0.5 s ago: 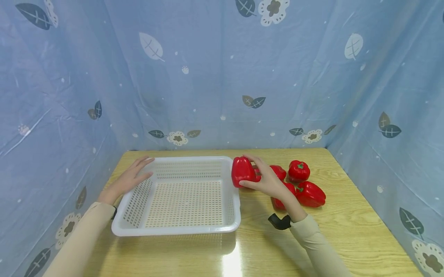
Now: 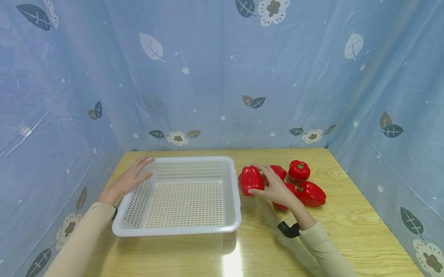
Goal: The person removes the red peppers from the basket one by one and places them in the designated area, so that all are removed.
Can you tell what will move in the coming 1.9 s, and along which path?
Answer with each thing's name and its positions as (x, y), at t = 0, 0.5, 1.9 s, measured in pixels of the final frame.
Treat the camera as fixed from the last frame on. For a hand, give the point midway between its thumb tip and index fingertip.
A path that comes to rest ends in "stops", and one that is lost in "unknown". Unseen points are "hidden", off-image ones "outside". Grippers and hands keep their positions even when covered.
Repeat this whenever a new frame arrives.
red bell pepper: (251, 181) (255, 194) (258, 196)
right hand: (252, 179) (254, 192) (258, 195)

